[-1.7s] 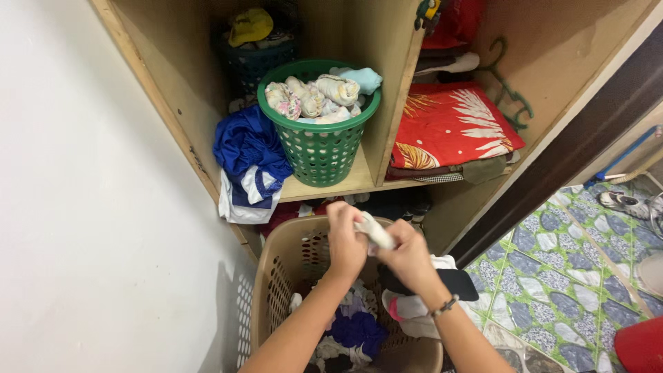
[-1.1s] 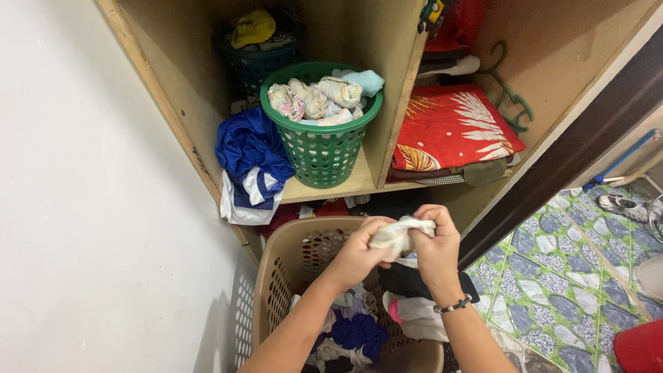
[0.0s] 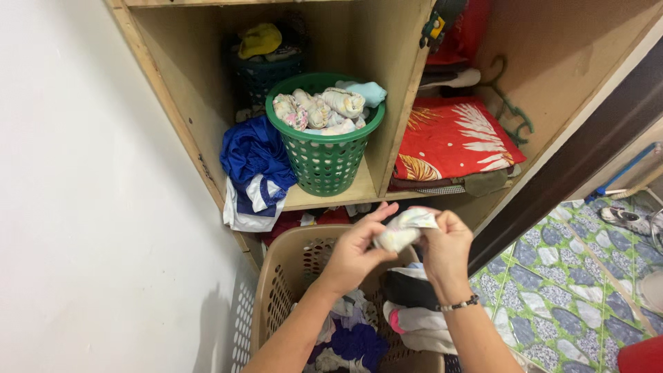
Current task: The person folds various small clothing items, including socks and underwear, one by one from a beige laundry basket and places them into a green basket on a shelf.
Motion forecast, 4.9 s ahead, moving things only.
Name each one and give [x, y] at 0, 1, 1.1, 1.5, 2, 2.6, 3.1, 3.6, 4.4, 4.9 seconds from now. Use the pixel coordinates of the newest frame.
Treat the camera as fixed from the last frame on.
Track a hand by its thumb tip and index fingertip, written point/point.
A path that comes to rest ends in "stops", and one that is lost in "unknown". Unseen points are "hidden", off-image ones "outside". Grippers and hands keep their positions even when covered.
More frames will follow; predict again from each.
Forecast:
white patterned underwear: [405, 228] [309, 55] [307, 61] [292, 82] hidden hidden hidden [310, 89] stops
dark blue underwear: [354, 343] [354, 343] [354, 343] [354, 343] [354, 343] [366, 326] [369, 287] [358, 256] [372, 254] [384, 226]
left hand: [393, 253]/[391, 242] [299, 187]/[294, 174] [296, 186]/[296, 175] [301, 187]/[301, 175] [325, 236]/[328, 230] [362, 345]/[356, 337] [373, 270]/[376, 269] [340, 245]/[332, 246] [352, 240]/[347, 229] [380, 271]/[371, 280]
right hand: [421, 220]/[436, 230] [317, 80]/[317, 63] [311, 79]/[311, 64] [287, 87]/[295, 82] [363, 179]/[364, 165] [404, 282]/[395, 281] [381, 287]/[384, 263] [394, 231]/[391, 232] [413, 214]/[381, 211] [447, 210]/[430, 199]

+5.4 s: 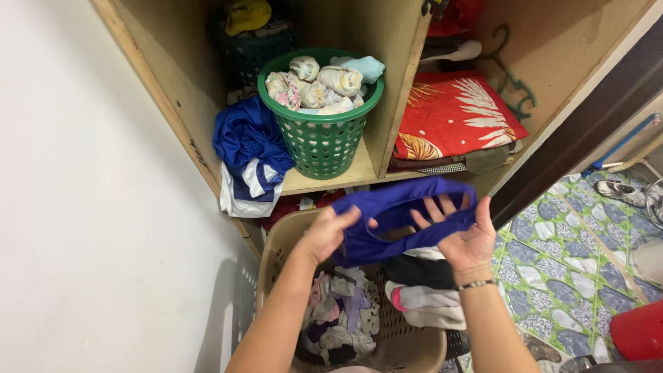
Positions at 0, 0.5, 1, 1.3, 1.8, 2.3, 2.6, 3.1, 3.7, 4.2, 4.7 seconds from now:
dark blue underwear: [399, 216] [351, 246] [373, 247] [395, 247] [398, 256] [457, 239] [437, 244] [472, 215] [436, 272] [435, 262] [438, 259]
left hand: [358, 210]/[368, 209] [359, 219]/[368, 216] [380, 216]/[391, 217] [364, 271]/[349, 266] [386, 220]/[391, 216] [376, 219]/[370, 232] [367, 205]/[361, 197] [384, 175]/[383, 174] [381, 258]/[374, 259] [426, 297]/[429, 277] [431, 272]/[428, 271]
right hand: [489, 201]/[465, 193] [440, 191]/[433, 200] [383, 228]/[369, 236] [401, 214]/[394, 215] [439, 209]/[435, 206] [565, 194]/[552, 199] [513, 275]/[531, 273] [564, 230]/[566, 225] [493, 298]/[494, 294] [441, 287]/[445, 282] [451, 277]/[456, 281]

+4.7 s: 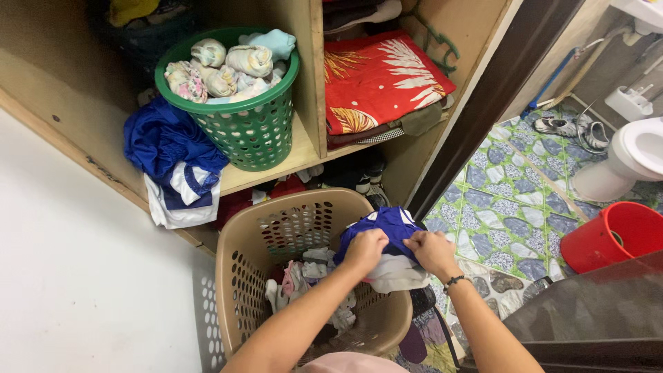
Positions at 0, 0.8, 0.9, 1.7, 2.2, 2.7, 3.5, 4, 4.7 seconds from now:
dark blue underwear: [390, 228] [392, 232] [394, 232] [394, 229] [393, 226] [386, 220] [403, 215] [397, 215] [378, 223]
left hand: [387, 241]/[384, 241] [394, 230]/[393, 228] [393, 231]/[393, 229] [388, 235]/[386, 230] [387, 245]/[383, 228] [378, 217]/[377, 219] [374, 199]/[369, 202] [382, 171]/[389, 169] [345, 228]/[369, 196]
right hand: [406, 242]/[412, 245] [404, 239]/[406, 236] [404, 243]/[406, 239] [399, 236]/[401, 235] [396, 235]/[398, 229] [396, 224]/[394, 218] [416, 202]/[413, 205] [407, 183]/[397, 192] [393, 181]/[377, 187]

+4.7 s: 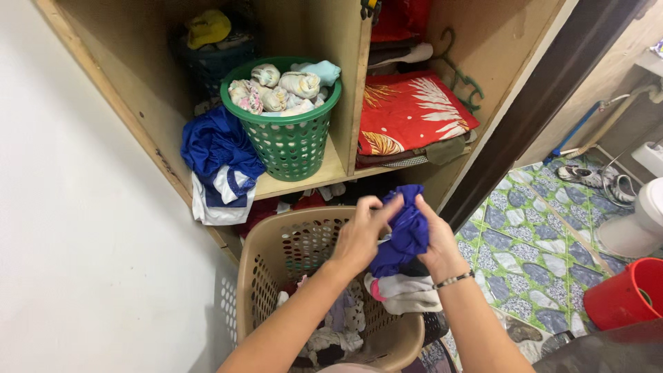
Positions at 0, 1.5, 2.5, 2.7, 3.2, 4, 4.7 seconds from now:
dark blue underwear: [402, 232] [357, 229] [354, 214] [347, 222] [374, 208] [314, 184] [285, 82]
left hand: [372, 233]/[397, 205] [339, 220]/[337, 218] [342, 215]/[333, 206] [333, 217]/[330, 203] [360, 218]/[356, 208] [293, 154]/[294, 154] [264, 150]/[261, 144]
right hand: [419, 196]/[403, 200] [362, 248]/[362, 235] [364, 232]/[365, 221] [362, 239]/[361, 233] [388, 203]/[398, 211] [318, 200]/[313, 179] [276, 99]/[290, 97]

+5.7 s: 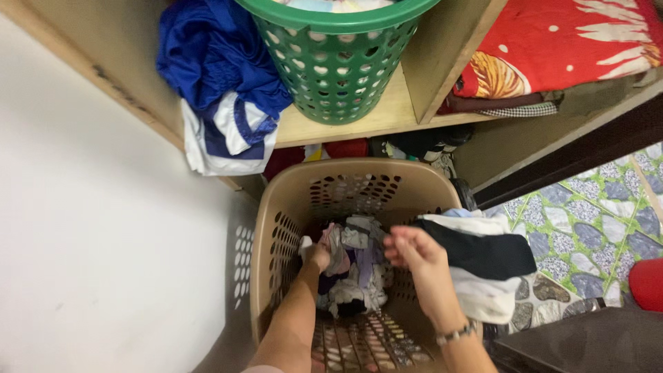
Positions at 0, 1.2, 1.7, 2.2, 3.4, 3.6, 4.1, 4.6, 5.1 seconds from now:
pink underwear: [331, 249] [403, 242] [412, 238] [407, 274] [549, 269] [525, 271] [559, 274] [626, 250] [484, 284]
left hand: [328, 253]/[327, 249] [382, 262]/[382, 240] [377, 200]/[372, 180] [388, 221]/[396, 189] [418, 254]/[403, 218] [456, 297]/[441, 251] [428, 201]/[409, 163] [503, 176]/[499, 166] [405, 293]/[402, 290]
right hand: [400, 240]/[392, 233] [441, 203]/[429, 196] [455, 245]/[478, 215] [452, 229]/[431, 221] [653, 307]/[636, 265] [655, 278]/[655, 258] outside outside [547, 353]/[559, 360]

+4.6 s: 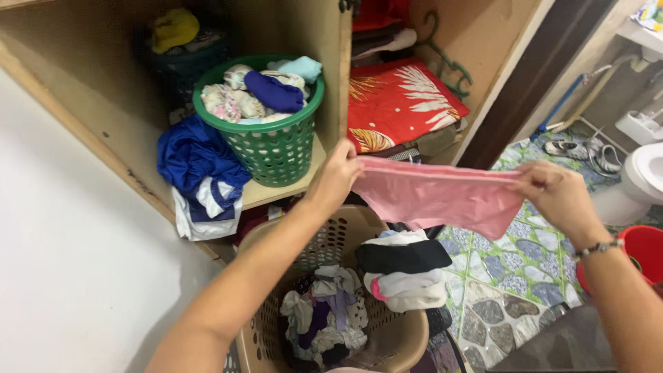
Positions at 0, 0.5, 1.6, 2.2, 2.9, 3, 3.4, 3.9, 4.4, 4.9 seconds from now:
pink underwear: [435, 195] [405, 259] [409, 244] [399, 238] [403, 233] [403, 233] [412, 235] [397, 209] [366, 217] [344, 231]
left hand: [359, 171]/[357, 167] [351, 277]/[347, 273] [388, 253]/[390, 251] [408, 251]/[408, 243] [411, 251]/[409, 247] [408, 247]/[411, 244] [405, 231]/[406, 222] [391, 206]/[391, 194] [353, 184]/[342, 172] [340, 237]/[344, 220]
right hand: [512, 185]/[518, 182] [468, 301]/[476, 303] [420, 269]/[421, 264] [419, 250]/[419, 248] [421, 258]/[415, 252] [419, 250]/[415, 248] [412, 249]/[416, 238] [426, 191]/[427, 190] [368, 179]/[357, 187] [348, 189]/[334, 189]

